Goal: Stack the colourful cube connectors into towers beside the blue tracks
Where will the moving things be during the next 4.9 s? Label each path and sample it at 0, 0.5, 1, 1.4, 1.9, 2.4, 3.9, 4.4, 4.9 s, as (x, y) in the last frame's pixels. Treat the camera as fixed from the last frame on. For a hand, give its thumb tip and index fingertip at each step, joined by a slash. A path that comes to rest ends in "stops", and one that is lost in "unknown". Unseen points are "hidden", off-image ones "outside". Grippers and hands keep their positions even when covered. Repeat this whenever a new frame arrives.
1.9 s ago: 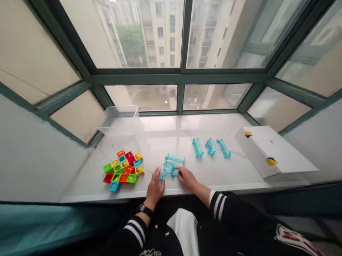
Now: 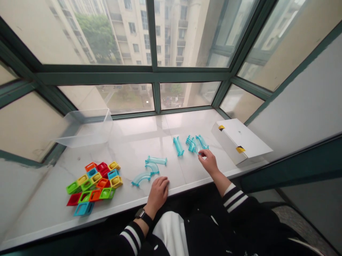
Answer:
left hand: (166, 186)/(170, 182) (166, 187)/(171, 184) (166, 187)/(171, 184) (166, 187)/(171, 184) (166, 187)/(171, 184) (166, 188)/(171, 184) (135, 184)/(133, 177) (140, 185)/(139, 177) (142, 186)/(137, 177)
right hand: (200, 155)/(199, 154) (196, 146)/(195, 146) (196, 148)/(194, 147) (196, 148)/(194, 147) (196, 149)/(193, 145) (188, 175)/(185, 173) (164, 182)/(157, 177) (158, 178)/(151, 174) (157, 180)/(153, 182)

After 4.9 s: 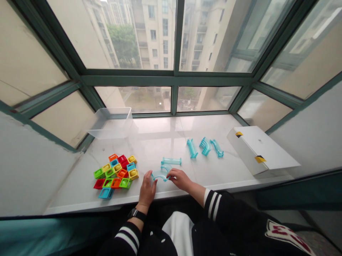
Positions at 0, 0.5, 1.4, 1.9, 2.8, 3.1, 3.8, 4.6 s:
curved translucent blue track: (159, 176) (199, 160) (207, 145) stops
straight translucent blue track: (171, 161) (171, 161) (171, 161) (171, 161) (171, 161) (171, 161) (170, 162) (170, 177)
curved translucent blue track: (166, 169) (166, 169) (166, 169) (166, 169) (166, 169) (166, 169) (166, 169) (160, 176)
left hand: (155, 181)/(152, 172) (156, 180)/(154, 172) (156, 180)/(156, 175) (155, 180)/(157, 176) (156, 180)/(157, 176) (155, 180)/(157, 176) (157, 181)/(156, 172) (161, 183)/(159, 173)
right hand: (170, 178)/(166, 179) (206, 168)/(204, 166) (210, 148)/(209, 149) (210, 149)/(208, 149) (210, 150)/(208, 148) (210, 151)/(212, 145) (180, 170)/(175, 162) (176, 186)/(174, 185)

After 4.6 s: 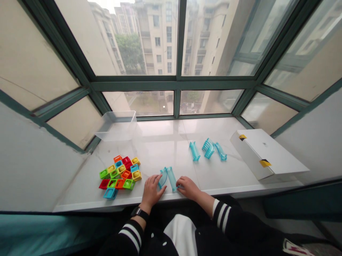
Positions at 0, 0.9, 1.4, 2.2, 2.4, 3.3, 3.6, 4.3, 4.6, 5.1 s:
straight translucent blue track: (172, 179) (185, 173) (185, 170) (186, 173) (186, 172) (194, 148) stops
left hand: (164, 185)/(162, 176) (159, 181)/(158, 174) (159, 181)/(157, 175) (183, 185)/(182, 181) (184, 184)/(185, 179) (183, 185)/(187, 180) stops
right hand: (179, 189)/(177, 188) (187, 184)/(186, 175) (191, 181)/(189, 179) (192, 184)/(188, 182) (193, 182)/(190, 182) (200, 156)/(197, 154) (200, 156)/(197, 154) (200, 157)/(197, 152) (201, 157)/(197, 152) (197, 182)/(194, 179)

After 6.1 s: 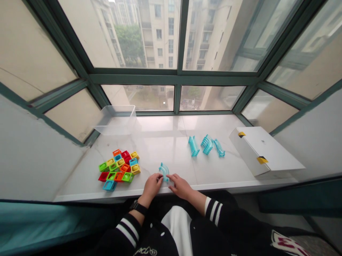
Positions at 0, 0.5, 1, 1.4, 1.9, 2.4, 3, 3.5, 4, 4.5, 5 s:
curved translucent blue track: (165, 171) (180, 166) (212, 156) (216, 141) (209, 145) stops
left hand: (162, 178)/(163, 178) (175, 177)/(177, 175) (168, 177)/(169, 172) (168, 177)/(169, 172) (168, 177)/(169, 172) (168, 177)/(169, 172) (168, 177)/(169, 172) (168, 177)/(169, 172) (168, 177)/(169, 172) (157, 173)/(159, 167) (119, 165)/(115, 161)
right hand: (170, 188)/(166, 177) (185, 176)/(182, 175) (213, 166)/(210, 162) (218, 148)/(216, 146) (211, 146)/(209, 144) (210, 146)/(208, 145) (211, 147)/(209, 145) (212, 148)/(211, 142) (209, 164)/(209, 159) (202, 175)/(199, 172) (201, 175)/(199, 172)

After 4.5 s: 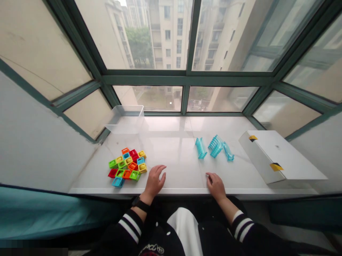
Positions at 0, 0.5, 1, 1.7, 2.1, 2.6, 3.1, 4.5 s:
cluster of colourful cube connectors: (127, 166) (127, 165) (138, 164) (162, 169) (166, 171) (169, 171) (167, 168) (167, 168)
yellow cube connector: (143, 168) (142, 168) (151, 168) (176, 177) (181, 179) (183, 177) (185, 178) (204, 166)
green cube connector: (135, 175) (134, 175) (144, 175) (168, 183) (173, 186) (175, 183) stops
left hand: (163, 173)/(165, 167) (127, 163)/(124, 159) (138, 162)/(135, 156) (161, 168)/(159, 161) (166, 171)/(163, 164) (166, 168)/(168, 162) (178, 180)/(181, 170) (177, 179)/(181, 170)
right hand: (208, 178)/(205, 174) (208, 178)/(205, 175) (208, 179)/(205, 175) (208, 179)/(205, 176) (195, 182)/(192, 174) (186, 181)/(182, 176) (189, 183)/(185, 177) (204, 170)/(204, 161)

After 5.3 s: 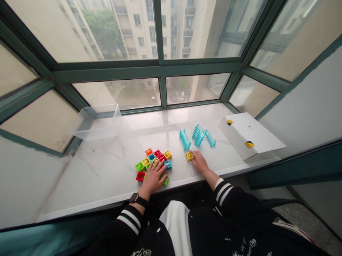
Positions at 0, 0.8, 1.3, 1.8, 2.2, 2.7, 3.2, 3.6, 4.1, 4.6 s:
green cube connector: (166, 181) (166, 181) (165, 179) (167, 179) (175, 175) (169, 173) (180, 172) (191, 167) stops
left hand: (166, 175)/(168, 166) (163, 170)/(166, 162) (155, 183)/(158, 172) (155, 183)/(163, 174) (164, 179)/(166, 172) (172, 177)/(167, 170) (182, 179)/(179, 168) (184, 175)/(184, 168) (185, 179)/(190, 174) (188, 185)/(193, 175)
right hand: (194, 159)/(189, 152) (193, 165)/(187, 159) (166, 187)/(164, 175) (169, 185)/(166, 176) (176, 179)/(173, 171) (175, 179)/(169, 169) (183, 177)/(181, 169) (194, 173)/(193, 165) (197, 171)/(195, 163) (196, 171)/(194, 164)

